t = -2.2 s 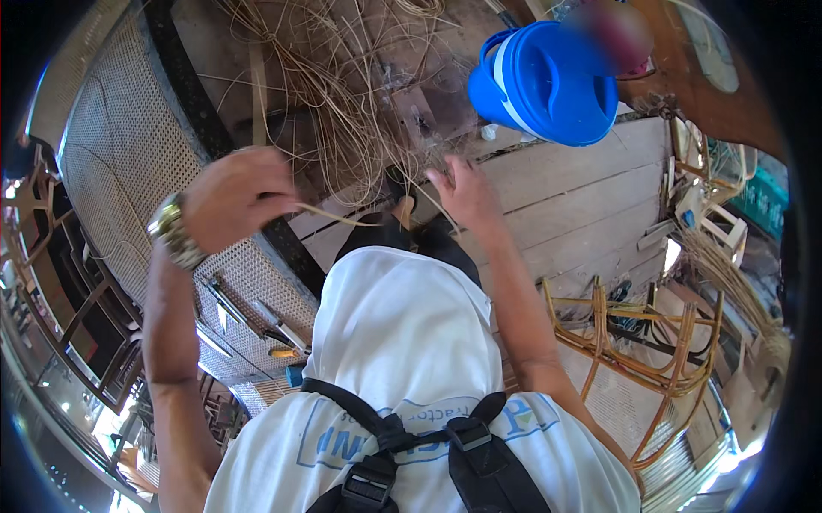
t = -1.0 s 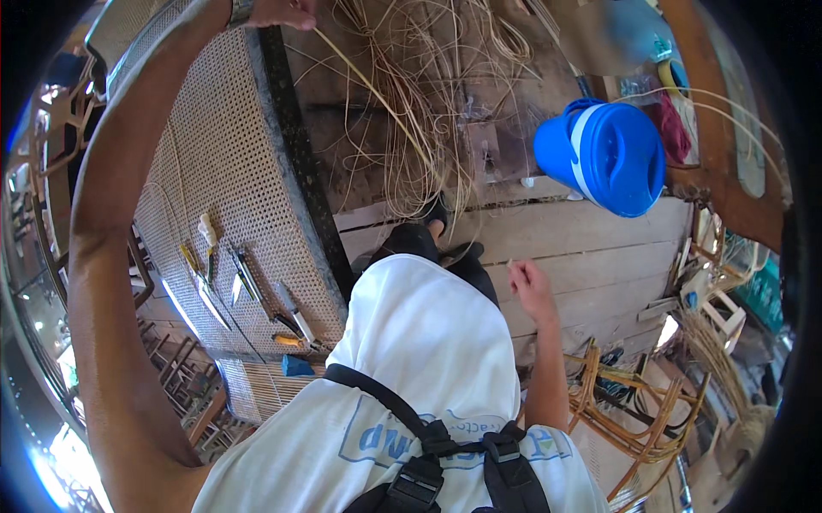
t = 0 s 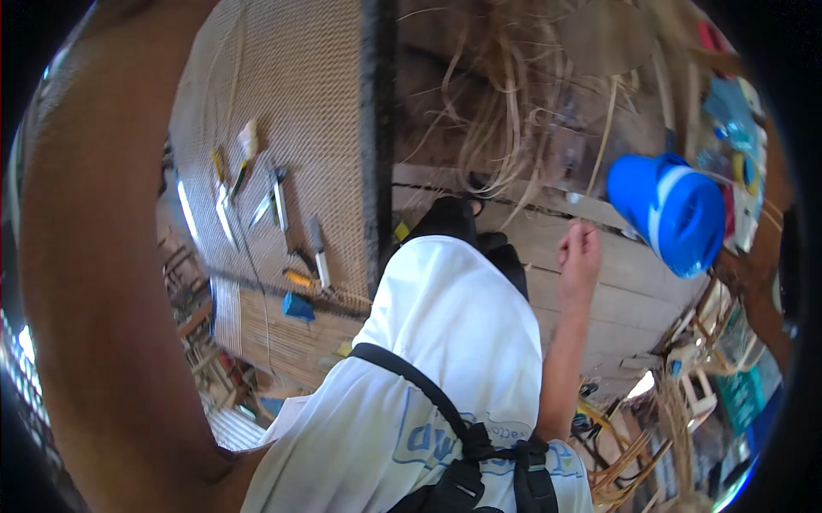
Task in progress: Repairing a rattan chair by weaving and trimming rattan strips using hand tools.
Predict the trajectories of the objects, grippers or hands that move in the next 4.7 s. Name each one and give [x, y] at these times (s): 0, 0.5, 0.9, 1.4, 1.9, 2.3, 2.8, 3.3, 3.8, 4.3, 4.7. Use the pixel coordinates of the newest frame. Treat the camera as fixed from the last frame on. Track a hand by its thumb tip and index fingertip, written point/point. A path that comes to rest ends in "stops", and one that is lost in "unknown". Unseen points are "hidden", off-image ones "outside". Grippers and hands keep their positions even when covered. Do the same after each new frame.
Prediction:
long thin rattan strip: [601, 154] [594, 156] [590, 160] [575, 205] [558, 245] [552, 209] [568, 160] [572, 160] [562, 161] [558, 167] [558, 171]
small steel knife blade: [261, 209] [261, 209] [261, 209] [256, 205] [280, 245] [540, 170] [560, 102] [564, 98] [557, 96] [555, 144] [556, 152]
right hand: [576, 222]/[568, 224] [598, 173]/[595, 171] [602, 185]/[601, 182] [598, 195]/[600, 194] [559, 194]/[559, 197] [552, 212]/[552, 213] [557, 195]/[560, 197] [568, 192]/[572, 194] [551, 198]/[559, 192] [555, 183]/[555, 189] [557, 179]/[552, 189]

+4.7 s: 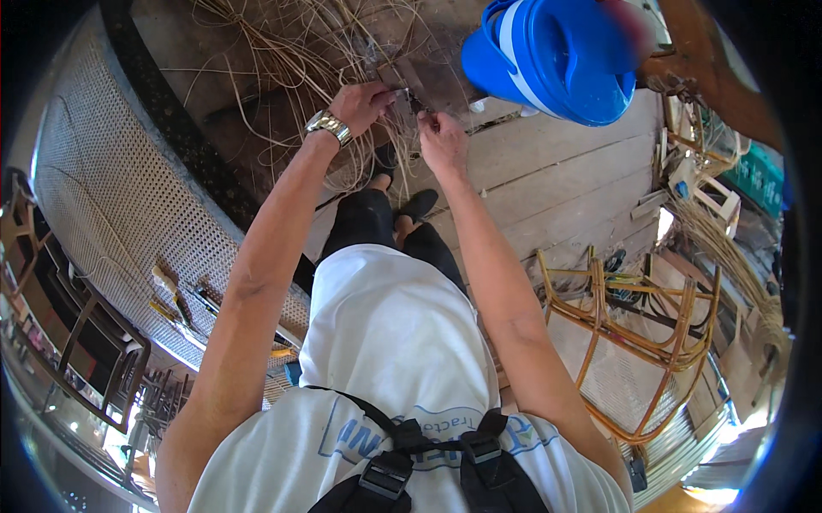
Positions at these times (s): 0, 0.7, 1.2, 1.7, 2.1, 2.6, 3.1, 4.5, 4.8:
long thin rattan strip: [416, 105] [420, 116] [428, 145] [431, 129] [427, 127] [452, 167] [419, 108] [427, 129] [419, 104]
right hand: [421, 114]/[426, 125] [424, 121]/[431, 128] [465, 193]/[480, 177] [442, 156]/[447, 161] [440, 155]/[455, 136] [476, 221]/[479, 224] [421, 113]/[420, 123] [439, 154]/[447, 145] [422, 119]/[428, 124]

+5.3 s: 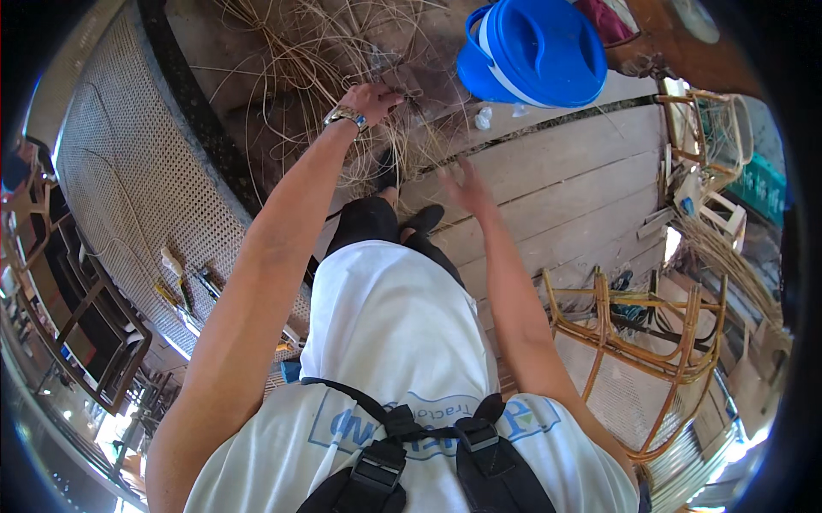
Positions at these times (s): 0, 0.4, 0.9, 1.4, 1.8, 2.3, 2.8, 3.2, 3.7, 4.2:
long thin rattan strip: [434, 141] [423, 125] [431, 136] [448, 167] [420, 117] [463, 228] [483, 221] [515, 306] [547, 288] [516, 247]
small steel knife blade: hidden hidden hidden hidden hidden hidden hidden hidden [492, 230] [501, 210]
left hand: [403, 100]/[392, 99] [403, 101]/[390, 98] [402, 98]/[390, 101] [403, 99]/[389, 102] [402, 99]/[388, 100] [396, 100]/[389, 101] [385, 81]/[376, 82] [399, 89]/[407, 74] [501, 230]/[517, 200] [488, 226]/[490, 216]
right hand: [444, 173]/[458, 161] [432, 138]/[431, 153] [439, 169]/[461, 151] [469, 208]/[473, 214] [422, 125]/[424, 137] [512, 319]/[517, 321] [488, 266]/[480, 275] [511, 320]/[502, 326] [542, 294]/[536, 292] [538, 287]/[533, 281]

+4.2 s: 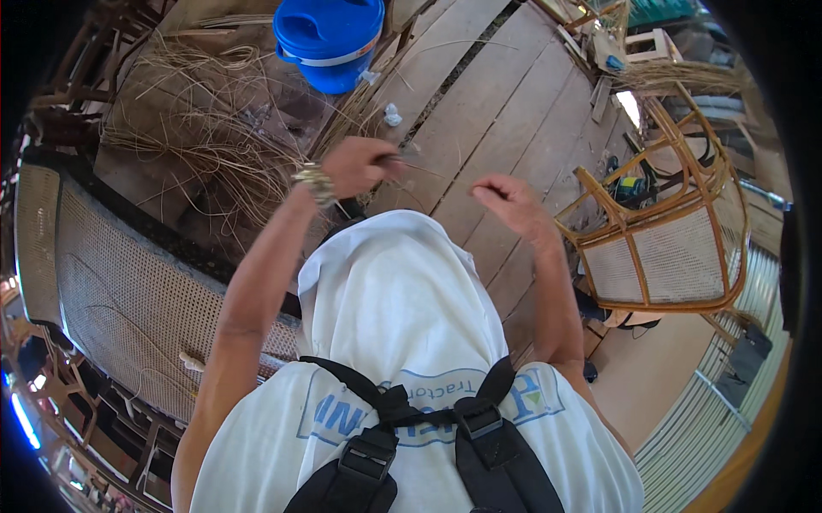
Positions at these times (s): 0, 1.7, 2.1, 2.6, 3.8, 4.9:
long thin rattan strip: [439, 176] [408, 231] [409, 275] [375, 320] stops
small steel knife blade: [398, 154] [364, 309] hidden hidden hidden hidden
left hand: [396, 174]/[396, 166] [378, 310]/[378, 314] [413, 369]/[414, 367] [411, 371]/[415, 370] [384, 336]/[391, 336] [388, 328]/[395, 326]
right hand: [480, 193]/[476, 193] [453, 152]/[452, 149] [410, 158]/[409, 154] [336, 221]/[327, 210] [206, 156]/[197, 157] [238, 129]/[238, 123]

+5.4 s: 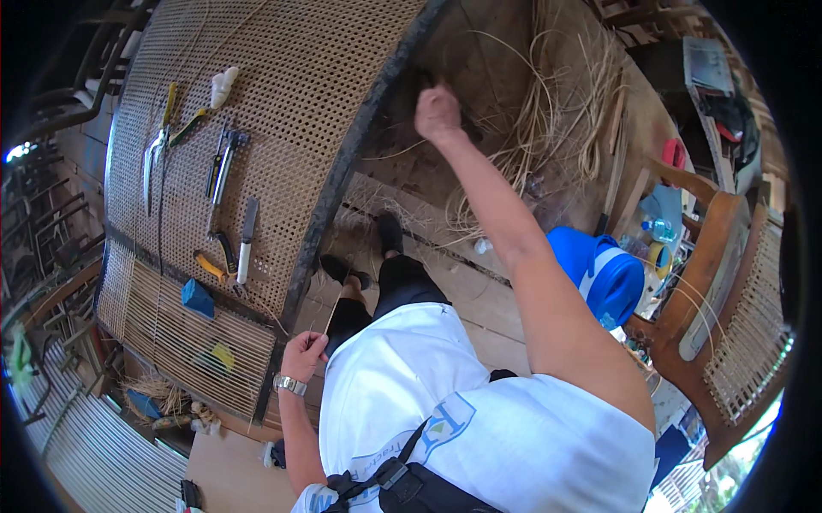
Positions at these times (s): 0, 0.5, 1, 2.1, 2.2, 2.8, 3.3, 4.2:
long thin rattan strip: [333, 313] [333, 325] [321, 292] [297, 376] [297, 375] [325, 380] [355, 383] [362, 388]
small steel knife blade: hidden hidden [300, 329] [283, 380] [284, 380] [307, 392] hidden hidden
black two-handled spokeshave: [460, 115] [467, 103] [379, 369] [356, 460] [363, 459] [405, 410] [366, 475] [353, 497]
left hand: [325, 338]/[326, 342] [329, 349]/[331, 352] [317, 326]/[320, 326] [301, 387]/[303, 379] [303, 387]/[305, 380] [326, 393]/[327, 389] [367, 395]/[369, 390] [363, 395]/[365, 393]
right hand: [419, 96]/[422, 91] [467, 99]/[477, 95] [441, 182]/[420, 196] [388, 379]/[383, 375] [394, 376]/[387, 376] [425, 341]/[422, 342] [399, 380]/[402, 380] [375, 396]/[376, 396]

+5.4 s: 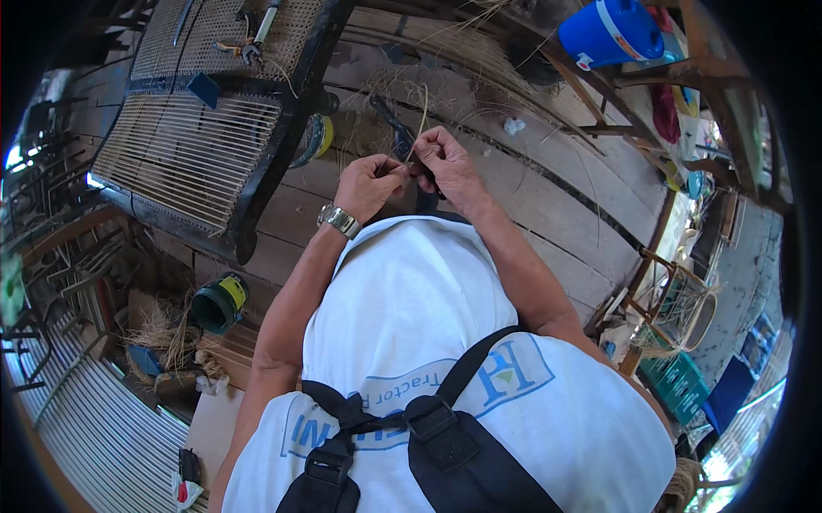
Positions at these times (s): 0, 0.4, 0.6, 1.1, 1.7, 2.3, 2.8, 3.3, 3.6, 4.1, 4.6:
long thin rattan strip: [420, 128] [415, 134] [409, 158] [440, 135] [420, 149] [406, 143] [415, 152] [405, 192] [402, 179] [408, 155] [406, 176]
small steel knife blade: [384, 171] [387, 175] [386, 175] [394, 182] [386, 184] [379, 186] [387, 187] [384, 188] [382, 189] [379, 191] [381, 198]
black two-handled spokeshave: [402, 137] [406, 145] [400, 154] [414, 161] [395, 170] [384, 170] [390, 178] [431, 140] [417, 137] [393, 181] [402, 168]
left hand: [405, 173]/[403, 175] [410, 176]/[408, 178] [409, 174]/[410, 176] [419, 178]/[418, 180] [403, 187]/[400, 189] [386, 191]/[386, 188] [398, 189]/[394, 199] [360, 266]/[353, 275] [317, 282]/[296, 270] [396, 192]/[402, 204] [393, 202]/[391, 211]
right hand: [420, 142]/[419, 150] [419, 149]/[420, 156] [413, 154]/[418, 154] [428, 165]/[432, 169] [408, 172]/[413, 179] [396, 173]/[401, 180] [401, 175]/[412, 184] [437, 132]/[449, 141] [424, 132]/[436, 140] [403, 174]/[414, 182] [410, 160]/[421, 168]

